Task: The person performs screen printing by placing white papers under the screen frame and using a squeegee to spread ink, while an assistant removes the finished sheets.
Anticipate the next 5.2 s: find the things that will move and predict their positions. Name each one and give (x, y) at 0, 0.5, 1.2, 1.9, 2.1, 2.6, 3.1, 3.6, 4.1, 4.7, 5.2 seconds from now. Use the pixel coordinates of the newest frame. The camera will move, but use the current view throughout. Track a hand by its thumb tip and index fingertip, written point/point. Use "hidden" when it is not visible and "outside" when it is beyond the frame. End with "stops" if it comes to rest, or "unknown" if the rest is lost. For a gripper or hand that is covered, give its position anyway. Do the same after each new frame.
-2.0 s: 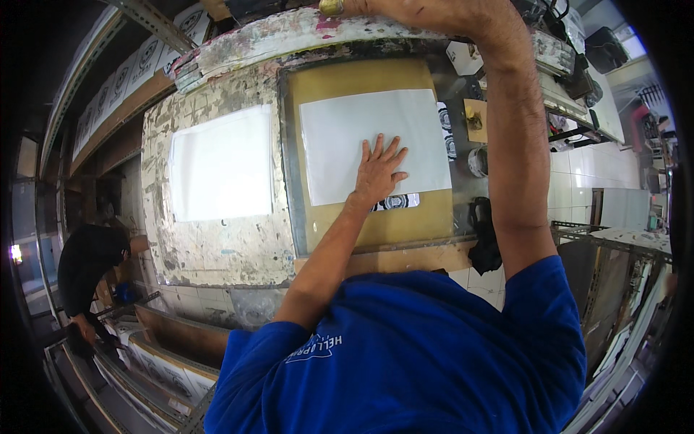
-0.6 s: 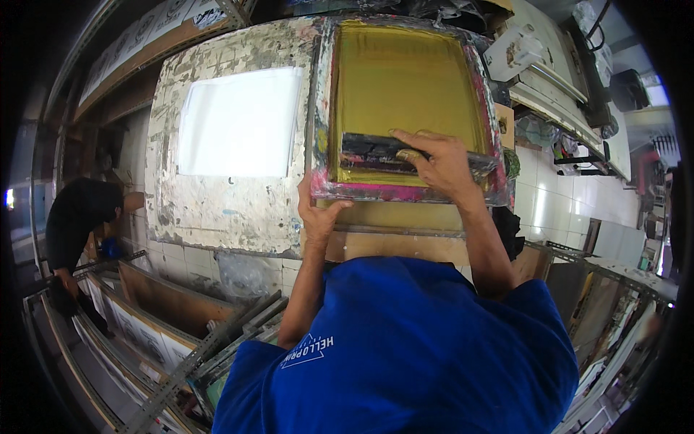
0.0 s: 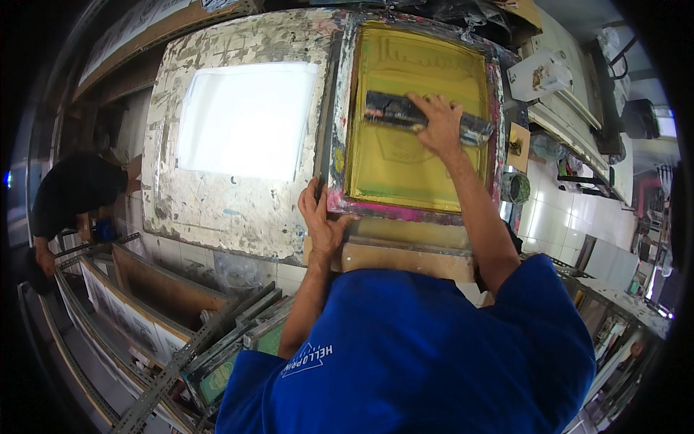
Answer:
paint-stained screen frame with yellow mesh: (419, 122) (419, 120) (443, 118) (495, 50) (503, 52) (482, 39) (442, 21) (444, 16) (442, 16) (494, 35) (496, 39)
black squeegee: (427, 117) (431, 69) (449, 192) (517, 12) (521, 14) (508, 3) outside outside outside hidden hidden
white paper sheet: hidden hidden hidden (454, 167) (478, 181) (446, 173) (227, 174) (85, 276) (85, 276) (85, 276) hidden
white paper sheet: hidden hidden hidden hidden hidden hidden hidden (246, 122) (280, 124) (424, 130) (439, 144)
left hand: (358, 216)/(328, 185) (359, 220)/(326, 187) (357, 194)/(311, 163) (362, 169)/(336, 150) (369, 160)/(350, 140) (293, 145)/(273, 130) (220, 171)/(199, 170) (286, 160)/(280, 155) (330, 153)/(326, 139) (419, 151)/(420, 122) (435, 169)/(436, 140)
right hand: (421, 127)/(410, 95) (424, 71)/(413, 49) (431, 206)/(432, 171) (507, 26)/outside (506, 29)/outside (502, 20)/outside (500, 23)/outside (500, 21)/outside (498, 21)/outside (502, 7)/outside (500, 6)/outside

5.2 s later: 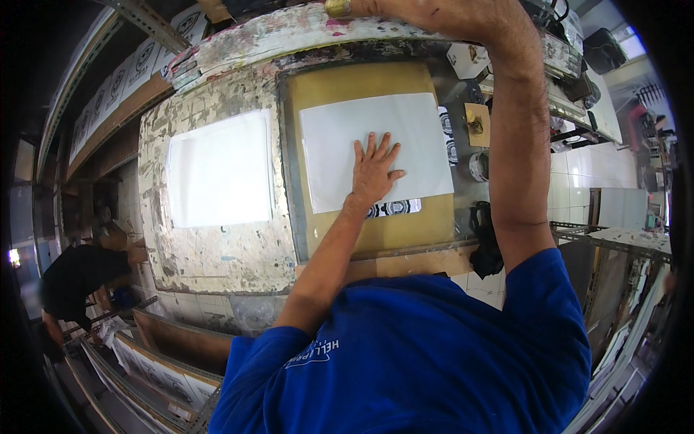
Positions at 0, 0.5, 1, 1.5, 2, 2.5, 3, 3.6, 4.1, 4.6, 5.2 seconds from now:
paint-stained screen frame with yellow mesh: (363, 37) (358, 40) (366, 55) (369, 130) (372, 130) (370, 130) (374, 127) (363, 102) (360, 42) (360, 41) (316, 40)
black squeegee: hidden hidden hidden (390, 179) (385, 169) (369, 81) (381, 125) (388, 128) outside outside outside
white paper sheet: (376, 150) (370, 160) (360, 177) (360, 177) (360, 177) (360, 177) (360, 177) (360, 177) (376, 152) (372, 155) (265, 174)
right hand: (344, 7)/outside (343, 11)/outside (351, 33)/outside (378, 188)/(366, 161) (384, 178)/(361, 151) (365, 86)/(348, 63) (374, 130)/(355, 115) (371, 158)/(361, 93) (349, 9)/outside (346, 4)/outside (346, 8)/outside

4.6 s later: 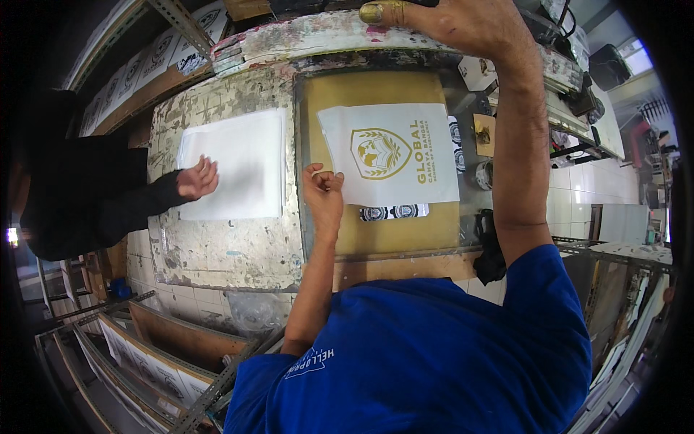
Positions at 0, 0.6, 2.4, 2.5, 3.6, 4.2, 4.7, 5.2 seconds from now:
paint-stained screen frame with yellow mesh: (388, 46) (348, 41) (387, 38) (389, 39) (383, 52) (380, 52) (387, 61) (384, 134)
black squeegee: (396, 1) outside hidden hidden hidden hidden hidden (399, 183)
white paper sheet: (388, 154) (284, 166) (77, 240) (77, 240) (77, 240) hidden hidden hidden
white paper sheet: hidden hidden (377, 143) (379, 143) (387, 154) stops
left hand: (340, 174)/(321, 165) (227, 203)/(209, 205) (402, 178)/(405, 157) (403, 179)/(407, 158) (412, 199)/(414, 175) (410, 203)/(412, 178) (368, 164)/(336, 131) (342, 233)/(304, 204)
right hand: (380, 11)/outside (379, 14)/outside (367, 4)/outside (368, 5)/outside (362, 16)/outside (364, 12)/outside (379, 38)/(387, 0) (387, 189)/(376, 166)

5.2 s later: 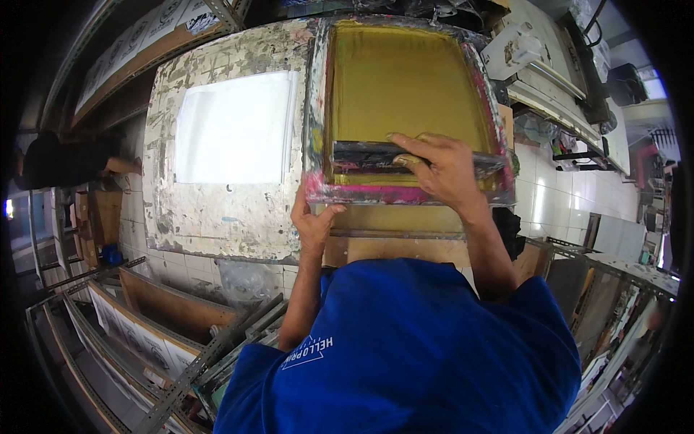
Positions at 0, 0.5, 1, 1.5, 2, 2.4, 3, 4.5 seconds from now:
paint-stained screen frame with yellow mesh: (403, 106) (401, 110) (396, 110) (404, 108) (416, 91) (419, 52) (460, 17) outside
black squeegee: (416, 158) (405, 147) (406, 57) (412, 104) (434, 142) (452, 14) outside outside
white paper sheet: (404, 128) (404, 128) (404, 128) (404, 128) (404, 128) (404, 128) (426, 135) (195, 177)
left hand: (347, 206)/(309, 171) (344, 209)/(319, 186) (349, 212)/(319, 186) (348, 208)/(317, 186) (334, 165)/(295, 139) (330, 141)/(308, 132) (353, 157)/(336, 151) (168, 224)/(164, 232)
right hand: (403, 163)/(394, 138) (399, 156)/(384, 125) (397, 64)/(386, 41) (403, 108)/(388, 90) (403, 165)/(411, 121) (416, 31)/outside outside outside

